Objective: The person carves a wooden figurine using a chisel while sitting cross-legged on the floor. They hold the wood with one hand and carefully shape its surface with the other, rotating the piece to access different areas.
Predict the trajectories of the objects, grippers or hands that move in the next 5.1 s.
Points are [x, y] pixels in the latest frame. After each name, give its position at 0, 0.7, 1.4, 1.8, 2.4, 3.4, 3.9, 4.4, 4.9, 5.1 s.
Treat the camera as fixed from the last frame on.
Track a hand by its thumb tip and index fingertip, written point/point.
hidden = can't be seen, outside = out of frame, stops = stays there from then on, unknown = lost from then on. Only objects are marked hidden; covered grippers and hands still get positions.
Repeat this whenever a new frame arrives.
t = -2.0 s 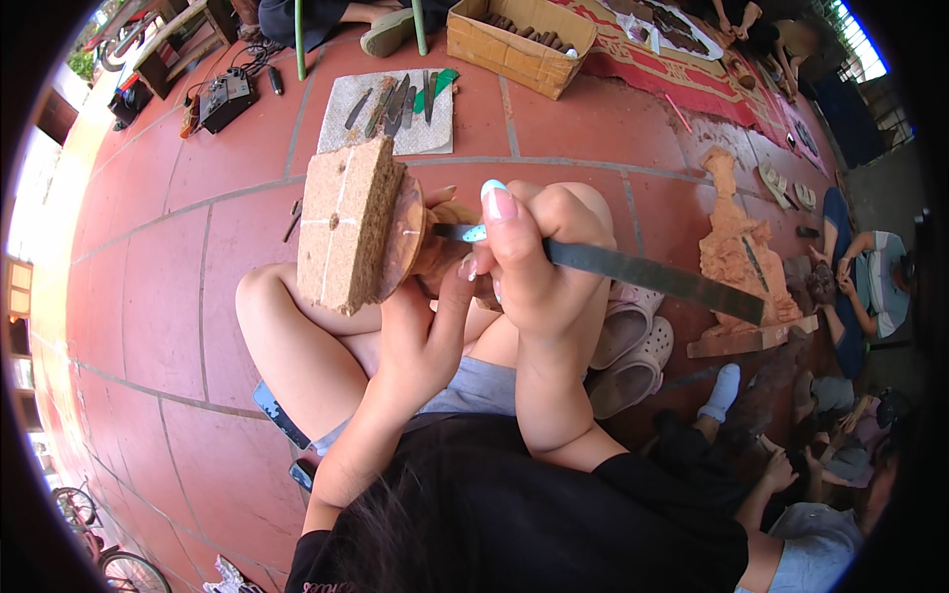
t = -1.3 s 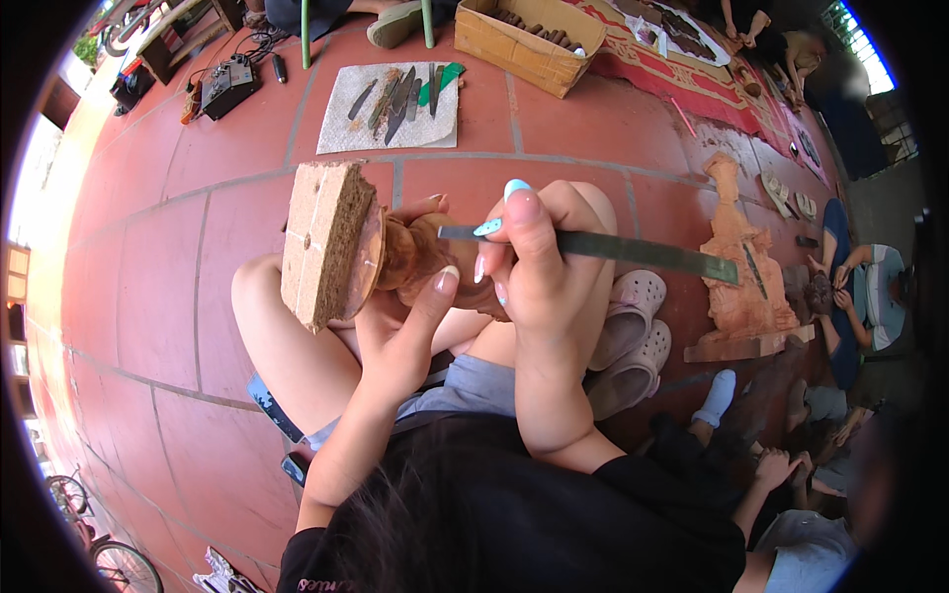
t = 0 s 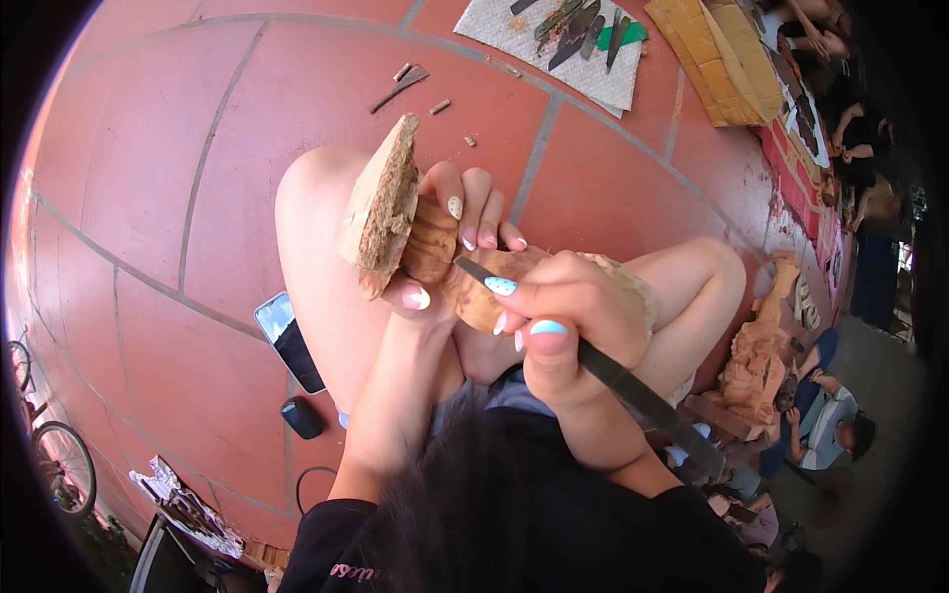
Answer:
carved wooden figurine with block ends: [486, 285] [458, 254] [456, 258] [456, 258] [452, 263] [470, 266] [469, 264] [494, 250] stops
long flat metal chisel: [590, 357] [559, 302] [556, 301] [550, 304] [547, 308] [573, 291] [539, 307] [539, 332] stops
left hand: [415, 310]/[450, 209] [418, 284]/[455, 201] [422, 272]/[454, 192] [425, 272]/[458, 188] [428, 268]/[448, 153] [421, 271]/[452, 174] [399, 268]/[435, 193] stops
right hand: [517, 323]/[518, 299] [492, 249]/[497, 270] [482, 244]/[494, 261] [482, 246]/[491, 269] [492, 243]/[490, 266] [511, 264]/[510, 222] [482, 260]/[497, 237] [469, 278]/[487, 251] [462, 285]/[483, 256] [464, 290]/[483, 258]

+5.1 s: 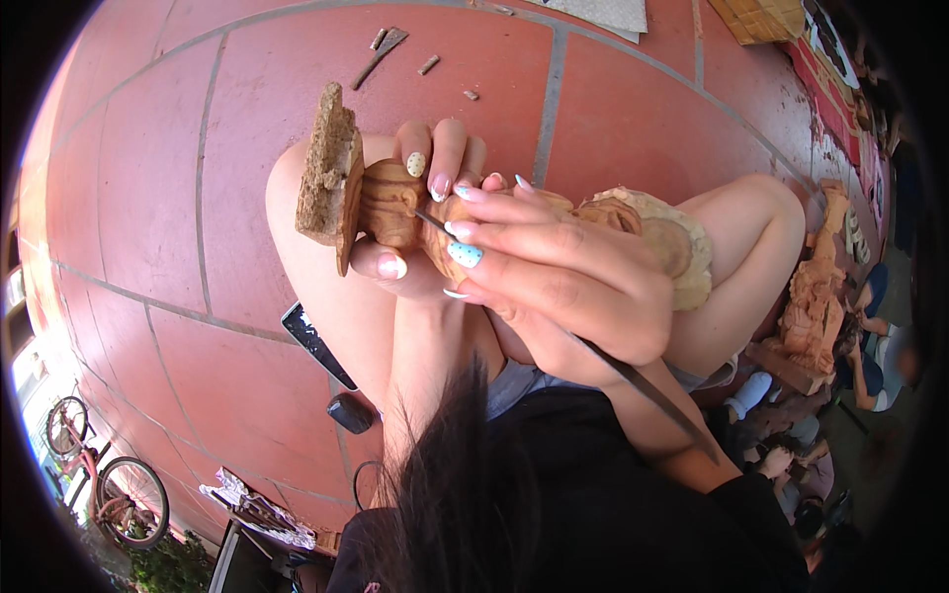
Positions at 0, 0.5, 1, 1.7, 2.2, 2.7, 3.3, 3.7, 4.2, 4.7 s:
carved wooden figurine with block ends: [497, 225] [488, 256] [486, 290] [467, 341] [469, 343] [471, 337] [493, 308] [504, 309] [514, 297] [514, 296]
long flat metal chisel: [575, 337] [620, 284] [604, 303] [600, 373] [604, 370] [616, 361] [642, 275] [664, 318] [696, 303] [695, 335]
left hand: [386, 264]/[411, 171] [387, 284]/[412, 176] [369, 326]/[410, 219] [354, 352]/[398, 302] [358, 344]/[408, 298] [359, 336]/[408, 287] [353, 350]/[420, 142] [350, 343]/[447, 208] [324, 313]/[459, 194] [334, 321]/[439, 225]
right hand: [469, 289]/[481, 250] [530, 313]/[509, 226] [555, 318]/[503, 267] [509, 354]/[485, 338] [527, 319]/[496, 341] [544, 299]/[510, 334] [574, 259]/[542, 209] [579, 296]/[573, 287] [606, 263]/[604, 267] [584, 273]/[599, 289]

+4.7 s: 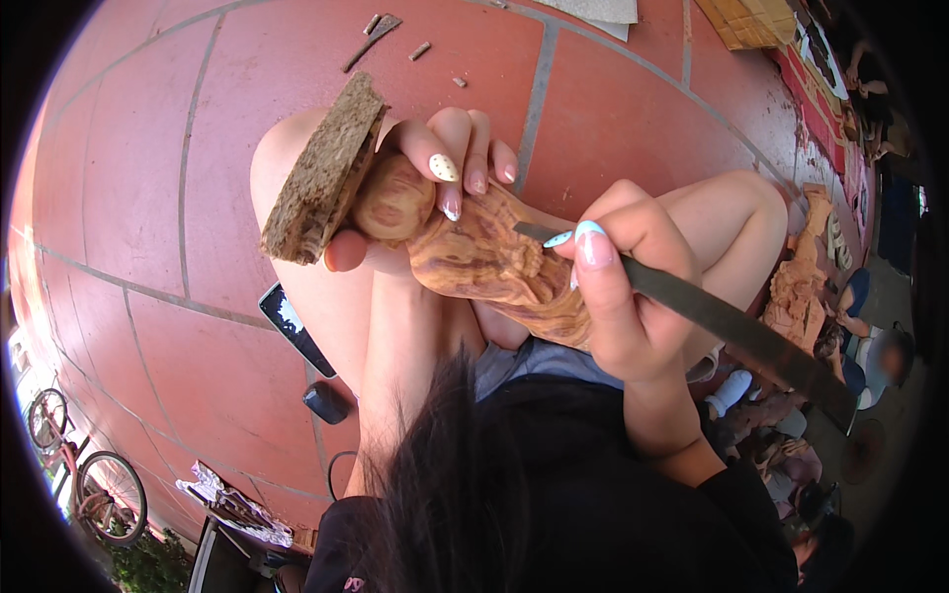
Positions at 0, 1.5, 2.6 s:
long flat metal chisel: [685, 299] [643, 320] [649, 336]
left hand: [315, 284]/[429, 183] [311, 272]/[447, 153] [307, 211]/[442, 109]
right hand: [572, 236]/[586, 255] [560, 248]/[577, 260] [567, 277]/[573, 272]

